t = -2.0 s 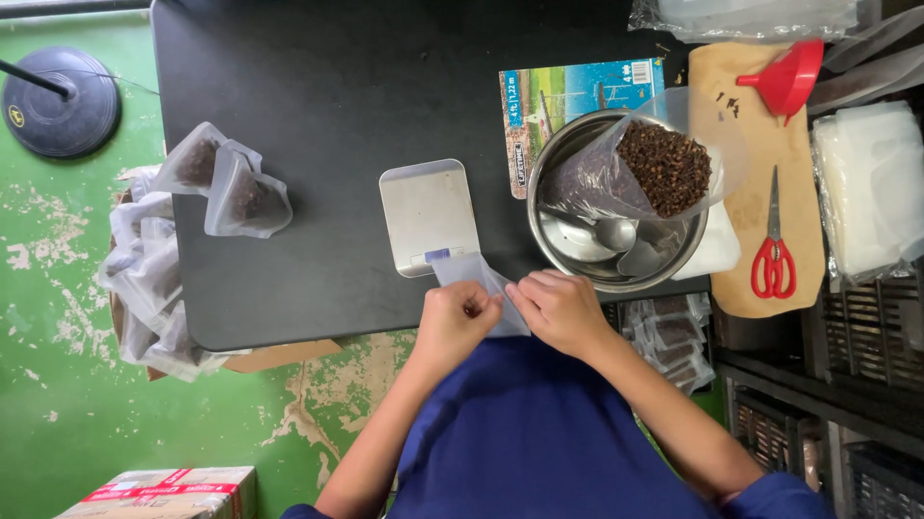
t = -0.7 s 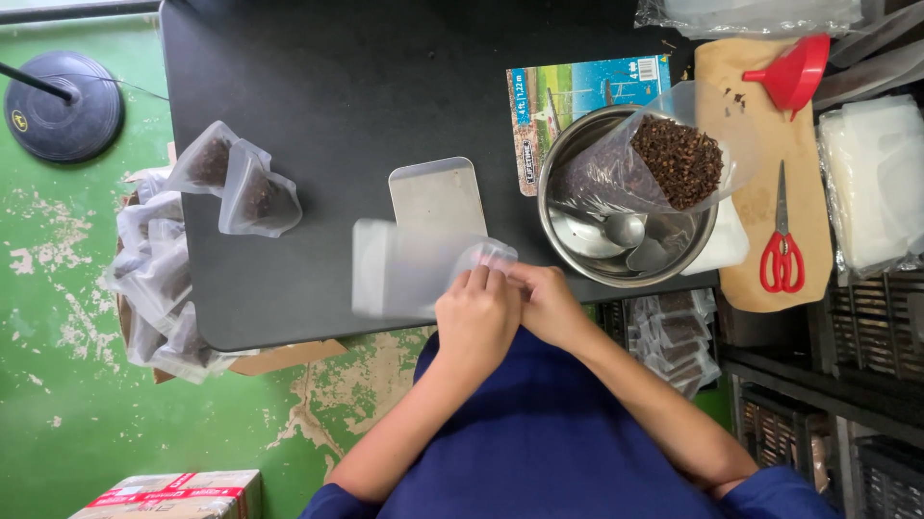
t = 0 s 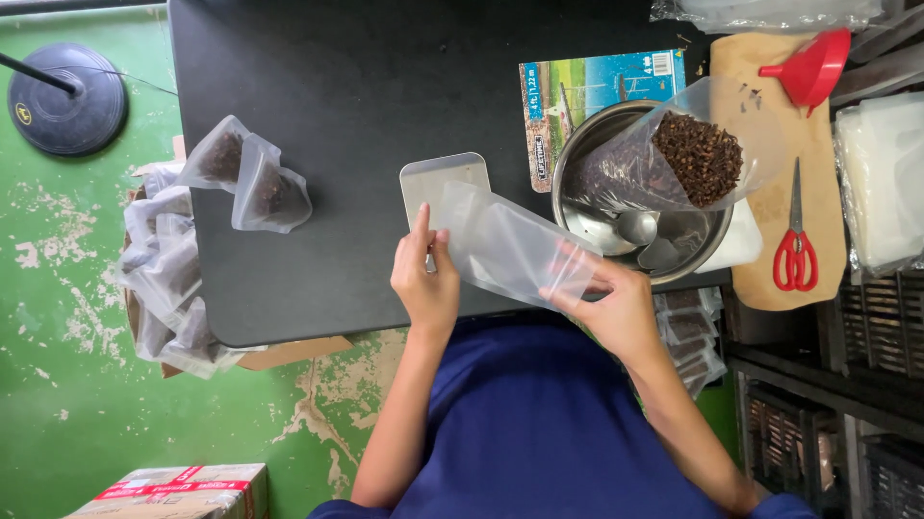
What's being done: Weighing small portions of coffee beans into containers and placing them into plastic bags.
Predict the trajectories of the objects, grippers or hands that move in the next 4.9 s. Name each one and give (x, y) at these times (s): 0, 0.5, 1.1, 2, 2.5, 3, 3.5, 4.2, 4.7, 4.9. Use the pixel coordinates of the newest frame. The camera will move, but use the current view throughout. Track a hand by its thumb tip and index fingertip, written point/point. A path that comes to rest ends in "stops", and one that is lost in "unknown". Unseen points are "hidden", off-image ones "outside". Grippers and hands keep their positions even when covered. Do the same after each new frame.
small translucent zip pouch: (517, 248) (531, 250) (543, 247) (535, 268) (517, 279) (550, 279) (610, 247) (661, 229) (612, 181) (634, 164)
large metal spoon: (625, 225) (625, 225) (625, 225) (625, 225) (625, 225) (631, 220) (823, 141) (788, 195) (808, 178) (854, 166)
left hand: (437, 232)/(422, 207) (463, 226)/(451, 217) (480, 226)/(458, 211) (469, 261)/(464, 259) (546, 333)/(547, 235) (582, 311)/(537, 245) (630, 247)/(600, 191) (700, 238)/(640, 158) (634, 213)/(631, 133) (660, 202)/(666, 110)
right hand: (542, 295)/(561, 245) (550, 297)/(573, 249) (559, 295)/(582, 247) (570, 308)/(585, 265) (563, 311)/(570, 281) (592, 234)/(592, 231) (871, 207)/(850, 191) (854, 188)/(810, 194) (908, 180)/(880, 185) outside

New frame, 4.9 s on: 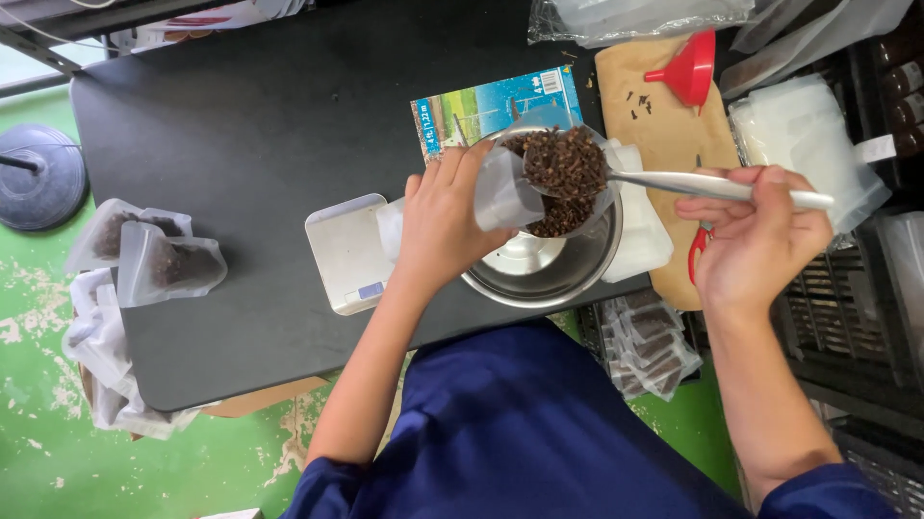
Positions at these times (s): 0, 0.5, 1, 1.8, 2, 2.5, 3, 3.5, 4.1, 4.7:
small translucent zip pouch: (474, 202) (507, 212) (518, 224) (510, 200) (507, 223) (514, 219) (505, 201) (518, 222) (494, 206) (418, 228)
large metal spoon: (671, 182) (634, 177) (630, 195) (647, 210) (603, 192) (635, 203) (667, 206) (590, 190) (662, 188) (670, 215)
left hand: (511, 233)/(489, 148) (539, 251)/(499, 157) (558, 256)/(499, 153) (546, 236)/(495, 135) (548, 259)/(492, 154) (552, 253)/(493, 146) (536, 231)/(497, 156) (553, 257)/(506, 167) (517, 238)/(479, 147) (453, 249)/(382, 181)
right hand: (766, 173)/(734, 185) (661, 205)/(639, 202) (687, 183)/(653, 194) (707, 264)/(676, 243) (614, 196)/(599, 196) (692, 194)/(663, 202) (747, 217)/(708, 213) (618, 194)/(596, 198) (747, 191)/(710, 199) (737, 255)/(714, 244)

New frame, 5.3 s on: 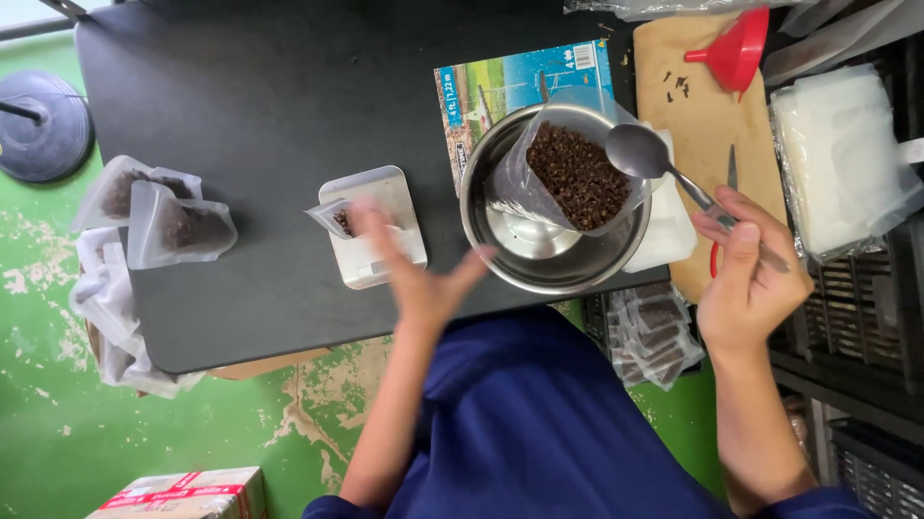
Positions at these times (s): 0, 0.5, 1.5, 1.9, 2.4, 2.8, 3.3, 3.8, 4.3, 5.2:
large metal spoon: (690, 189) (660, 224) (520, 217) (445, 213) (415, 242) (641, 215) (638, 200) (642, 185) (660, 167) (446, 204)
large clear bag of beans: (569, 170) (570, 164) (548, 182) (548, 182) (548, 182) (548, 182) (548, 182) (555, 180) (550, 144) (520, 154)
left hand: (491, 246)/(384, 209) (614, 224)/(530, 153) (421, 279)/(321, 261) (398, 222)/(313, 188) (401, 226)/(305, 180) (402, 236)/(279, 221) (358, 263)/(245, 288) (551, 272)/(554, 239) (556, 252)/(561, 202) (451, 306)/(439, 267)
right hand: (745, 225)/(726, 201) (737, 235)/(706, 238) (604, 222)/(581, 226) (516, 211)/(494, 216) (465, 304)/(452, 283) (692, 262)/(678, 243) (716, 227)/(690, 222) (711, 208)/(688, 203) (740, 192)/(715, 187) (521, 201)/(500, 205)

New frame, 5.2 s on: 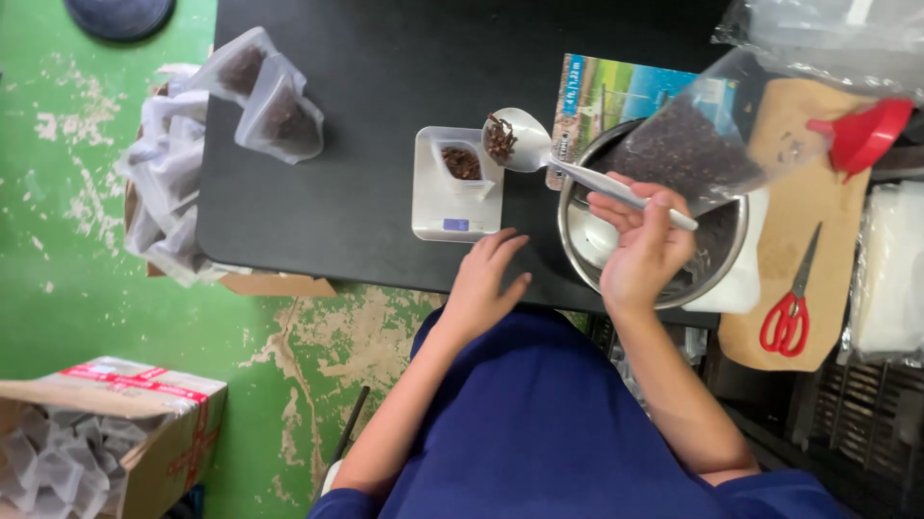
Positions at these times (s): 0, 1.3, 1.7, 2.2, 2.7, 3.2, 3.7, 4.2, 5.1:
small translucent zip pouch: (462, 166) (462, 166) (462, 166) (462, 166) (462, 166) (462, 166) (462, 166) (477, 166) (529, 286)
large metal spoon: (585, 176) (833, 174) (780, 167) (554, 178) (548, 176) (580, 170) (853, 153) (821, 310) (668, 269)
left hand: (526, 280)/(529, 239) (524, 304)/(525, 279) (518, 303)/(518, 276) (487, 312)/(487, 286) (482, 313)/(483, 287) (483, 311)/(483, 286) (448, 282)/(439, 260) (490, 189)/(457, 144) (544, 297)/(548, 279)
right hand: (668, 195)/(640, 194) (911, 224)/(889, 208) (884, 209)/(845, 207) (627, 195)/(601, 193) (617, 205)/(590, 201) (666, 191)/(640, 190) outside/(899, 209) (910, 370)/(873, 342) (552, 292)/(558, 289)

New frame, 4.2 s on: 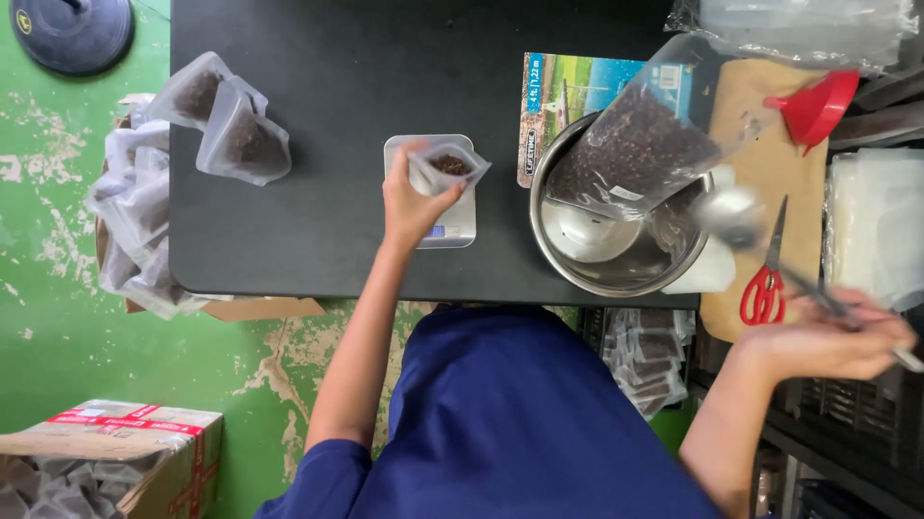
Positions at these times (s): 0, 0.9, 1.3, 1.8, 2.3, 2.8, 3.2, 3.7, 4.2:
small translucent zip pouch: (448, 167) (511, 281) (499, 279) (469, 304) (280, 191) (284, 177) stops
large metal spoon: (794, 277) (648, 252) stops
small translucent zip pouch: hidden hidden hidden hidden (714, 211) (814, 219) (606, 196) (513, 291) (432, 323)
left hand: (463, 188)/(425, 147) (527, 291)/(529, 273) (511, 283)/(506, 287) (449, 297)/(458, 302) (269, 218)/(266, 212) (505, 221)/(508, 203) (592, 292)/(607, 277) (507, 313)/(515, 309) (447, 345)/(437, 356)
right hand: (882, 327)/(846, 304) (535, 285)/(540, 281) (515, 281)/(523, 289) (500, 299)/(509, 304) (699, 250)/(740, 235) (824, 252)/(819, 254) (639, 279)/(640, 274) (536, 298)/(528, 288) (439, 363)/(432, 349)

